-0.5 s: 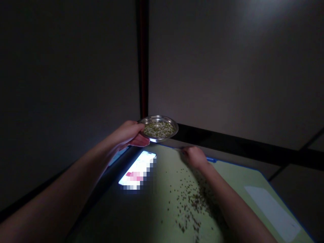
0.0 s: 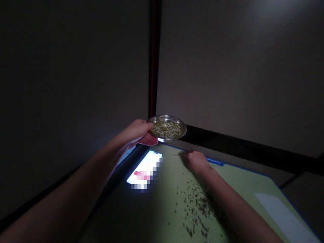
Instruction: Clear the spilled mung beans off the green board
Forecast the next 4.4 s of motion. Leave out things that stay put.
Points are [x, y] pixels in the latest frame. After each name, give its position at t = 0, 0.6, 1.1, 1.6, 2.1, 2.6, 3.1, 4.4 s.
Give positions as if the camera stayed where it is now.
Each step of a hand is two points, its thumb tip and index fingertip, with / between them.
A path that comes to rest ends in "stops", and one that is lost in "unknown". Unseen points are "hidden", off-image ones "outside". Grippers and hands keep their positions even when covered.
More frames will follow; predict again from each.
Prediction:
round steel dish of beans: [167, 128] [173, 125] [172, 125] [171, 124] [168, 127] [167, 128] [165, 130] [161, 130]
clear plastic protractor: [180, 155] hidden hidden hidden [169, 149] [164, 148] [168, 154] [167, 158]
left hand: [155, 131]/[158, 131] [161, 127]/[164, 126] [161, 126]/[165, 125] [160, 126]/[162, 126] [158, 129]/[159, 128] [156, 130]/[157, 129] [155, 131]/[155, 130] [150, 132]/[150, 131]
right hand: [186, 158]/[184, 159] [160, 146]/[158, 145] [161, 145]/[158, 143] [161, 147]/[159, 146] [173, 154]/[167, 150] [167, 151]/[163, 148] [173, 158]/[169, 155] [168, 163]/[164, 159]

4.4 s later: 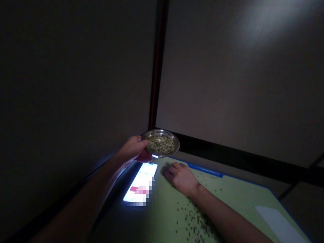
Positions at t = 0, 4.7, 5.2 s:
round steel dish of beans: [160, 143] [171, 162] [171, 162]
clear plastic protractor: [166, 171] [209, 172] [203, 181]
right hand: [167, 177]/[163, 172] [215, 175]/[211, 175] [209, 188]/[204, 187]

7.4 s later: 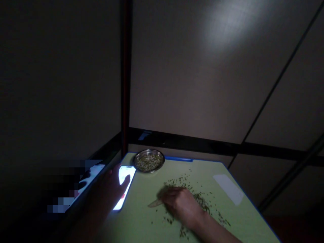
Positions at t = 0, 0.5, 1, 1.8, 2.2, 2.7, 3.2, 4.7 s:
clear plastic protractor: [156, 202] [189, 167] [201, 173] [179, 179] [176, 197] [206, 193] [227, 207] outside
loose mung beans: [192, 201] [183, 197] [185, 200] [176, 201] [177, 207] [184, 203] [186, 205] [187, 210]
right hand: [165, 203]/[156, 202] [189, 173]/[189, 168] [208, 179]/[204, 179] [187, 185]/[183, 185] [186, 200]/[182, 199] [219, 202]/[214, 201] [237, 216]/[232, 216] outside

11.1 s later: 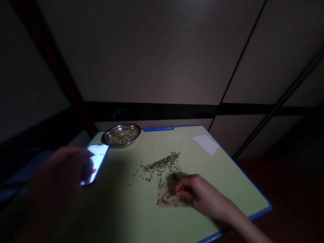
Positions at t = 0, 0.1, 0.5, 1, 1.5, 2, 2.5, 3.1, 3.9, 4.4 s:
clear plastic protractor: [170, 197] [167, 191] [164, 157] [162, 174] [166, 180] [177, 194] [163, 213] [173, 213] [168, 213] [172, 235]
loose mung beans: [162, 166] [161, 165] [158, 167] [160, 181] [163, 186] [164, 180] stops
right hand: [180, 197]/[177, 198] [177, 188]/[174, 190] [172, 156]/[171, 158] [173, 176]/[173, 180] [175, 178]/[174, 182] [187, 193]/[185, 197] [173, 205]/[169, 212] [181, 206]/[179, 212] [176, 210]/[175, 217] [182, 229]/[176, 236]

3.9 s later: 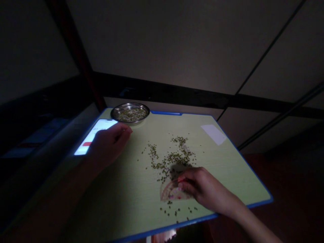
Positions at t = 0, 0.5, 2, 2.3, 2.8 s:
clear plastic protractor: [174, 190] [177, 208] [181, 219] [214, 165] [186, 157]
right hand: [181, 188]/[180, 194] [186, 205]/[180, 210] [196, 227]/[194, 239] [227, 171]/[225, 174] [192, 160]/[192, 162]

